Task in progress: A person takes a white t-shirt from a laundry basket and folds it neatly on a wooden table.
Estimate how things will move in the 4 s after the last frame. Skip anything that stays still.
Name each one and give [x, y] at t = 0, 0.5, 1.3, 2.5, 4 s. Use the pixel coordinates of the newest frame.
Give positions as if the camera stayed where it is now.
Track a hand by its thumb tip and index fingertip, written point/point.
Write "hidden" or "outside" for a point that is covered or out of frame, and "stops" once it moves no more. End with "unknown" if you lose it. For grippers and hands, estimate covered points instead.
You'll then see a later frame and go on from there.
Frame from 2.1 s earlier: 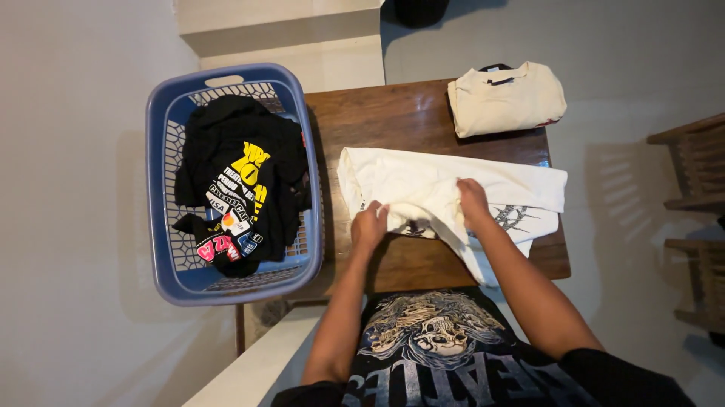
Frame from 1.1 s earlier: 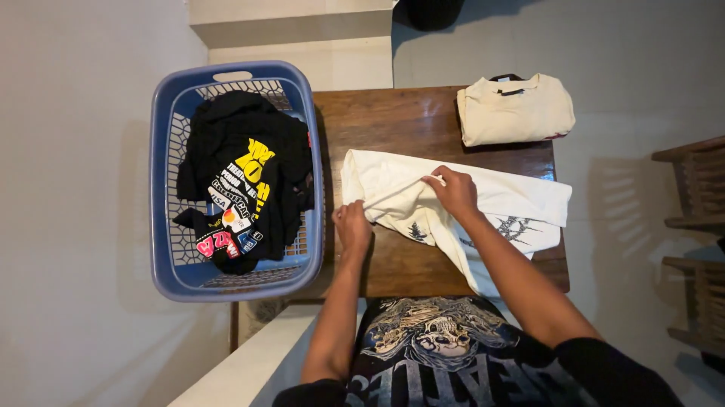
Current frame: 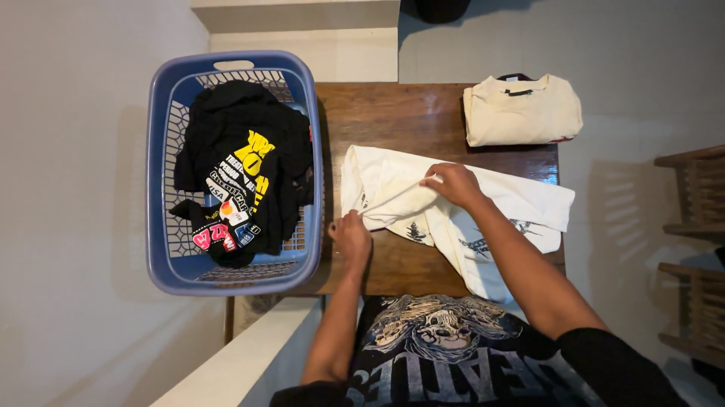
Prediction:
white printed t-shirt: [451, 208] [444, 202] [446, 203] [438, 191] [436, 192]
left hand: [361, 215]/[359, 216] [352, 196]/[350, 199] [402, 224]/[392, 195] [435, 221]/[416, 188] [441, 225]/[440, 220]
right hand: [424, 182]/[427, 178] [444, 175]/[449, 167] [449, 241]/[452, 227] [525, 209]/[520, 205] [536, 213]/[543, 209]

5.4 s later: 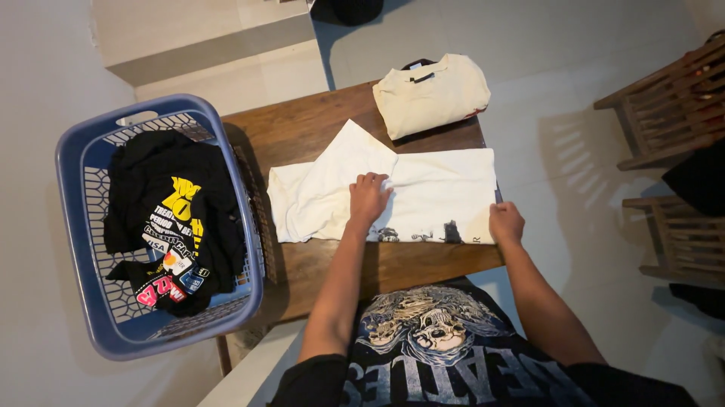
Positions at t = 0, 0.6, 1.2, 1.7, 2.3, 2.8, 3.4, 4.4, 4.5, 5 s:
white printed t-shirt: [391, 194] [384, 195] [387, 196] [405, 187] [401, 188] [401, 188] [401, 189] [398, 194] stops
left hand: [390, 189]/[386, 178] [329, 193]/[315, 176] [310, 179]/[301, 186] [332, 214]/[321, 210] [322, 245]/[322, 243] [308, 243]/[307, 244] [300, 243]/[301, 246] [323, 196]/[318, 188] [321, 197]/[317, 190] [329, 178]/[314, 163]
right hand: [489, 206]/[495, 207] [480, 198]/[489, 194] [426, 215]/[431, 191] [455, 198]/[453, 169] [391, 245]/[398, 224] [404, 235]/[408, 231] [405, 238]/[408, 236] [384, 172]/[406, 156] [386, 174]/[402, 161] [376, 173]/[374, 168]

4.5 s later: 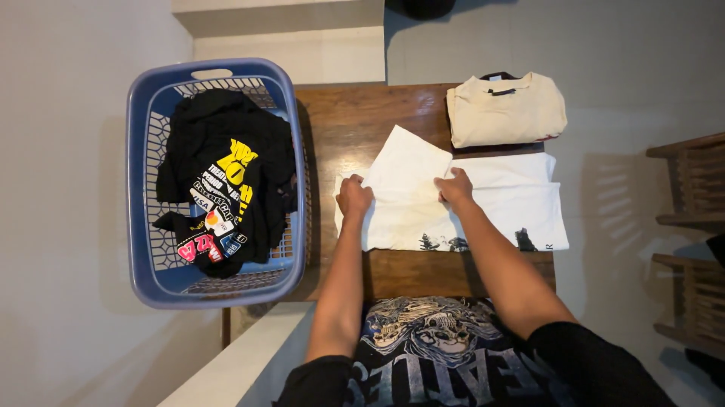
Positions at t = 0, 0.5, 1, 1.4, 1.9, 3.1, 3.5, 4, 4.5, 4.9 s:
left hand: [365, 189]/[362, 181] [380, 173]/[366, 154] [386, 171]/[390, 159] [361, 191]/[370, 191] [380, 210]/[367, 197] [374, 214]/[360, 209] [416, 226]/[404, 198] [402, 222]/[396, 192] [441, 201]/[445, 179] [448, 192]/[447, 188]
right hand: [436, 180]/[452, 171] [430, 179]/[428, 173] [426, 180]/[437, 170] [425, 213]/[419, 200] [432, 207]/[445, 189] [433, 221]/[444, 194] [456, 220]/[455, 203] [498, 212]/[505, 191] [548, 188]/[556, 181] [543, 185]/[548, 186]

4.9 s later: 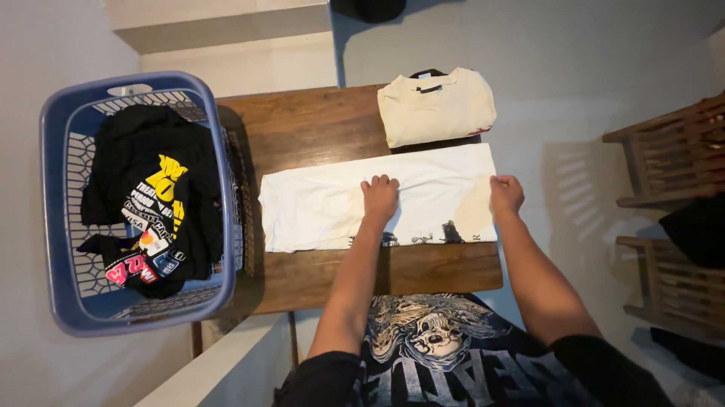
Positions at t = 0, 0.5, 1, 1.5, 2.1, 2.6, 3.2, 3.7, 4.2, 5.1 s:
left hand: [396, 191]/[395, 187] [393, 186]/[389, 181] [389, 190]/[387, 182] [390, 192]/[388, 187] [380, 206]/[380, 198] [381, 204]/[381, 197] [385, 196]/[385, 190] [368, 185]/[367, 189] [345, 185]/[334, 189] [343, 208]/[334, 190]
right hand: [490, 178]/[494, 179] [488, 195]/[489, 193] [466, 191]/[480, 191] [474, 191]/[482, 187] [472, 197]/[484, 196] [473, 196]/[485, 197] [483, 199]/[490, 203] [476, 191]/[485, 193] [479, 190]/[488, 191] [479, 190]/[495, 192]

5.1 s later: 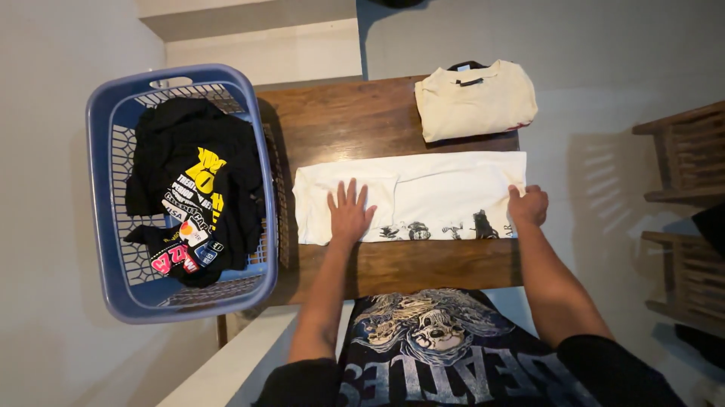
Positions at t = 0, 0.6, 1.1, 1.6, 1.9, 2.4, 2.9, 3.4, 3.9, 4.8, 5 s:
left hand: [375, 206]/[366, 187] [368, 218]/[341, 199] [383, 222]/[353, 195] [395, 238]/[388, 208] [381, 226]/[377, 202] [376, 212]/[370, 209] [376, 228]/[369, 206] [377, 248]/[386, 224] [401, 263]/[381, 229] [402, 254]/[396, 200] [399, 257]/[390, 204]
right hand: [510, 188]/[526, 191] [520, 187]/[531, 189] [491, 171]/[505, 163] [408, 193]/[419, 177] [375, 207]/[387, 188] [375, 215]/[376, 209] [448, 240]/[457, 214] [466, 233]/[470, 230] [459, 237]/[469, 209] [420, 209]/[432, 187] [438, 208]/[457, 191]

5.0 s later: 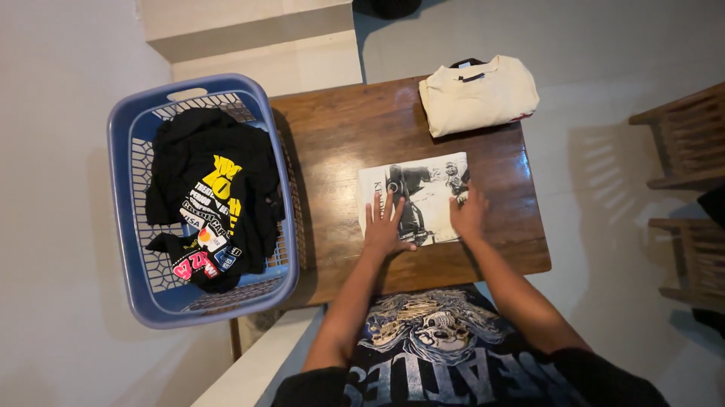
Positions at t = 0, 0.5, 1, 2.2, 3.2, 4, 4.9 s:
white printed t-shirt: [416, 201] [413, 203] [392, 203] [391, 206] [387, 208] [395, 182] [392, 215]
left hand: [417, 251]/[404, 199] [417, 231]/[406, 198] [394, 219]/[392, 199] [382, 221]/[366, 215] [407, 230]/[402, 207] [367, 180]/[342, 183] [344, 215]/[346, 218]
right hand: [450, 201]/[469, 183] [430, 206]/[438, 185] [390, 216]/[396, 190] [403, 210]/[419, 198] [400, 223]/[414, 219] [399, 215]/[393, 205] [437, 215]/[439, 220]

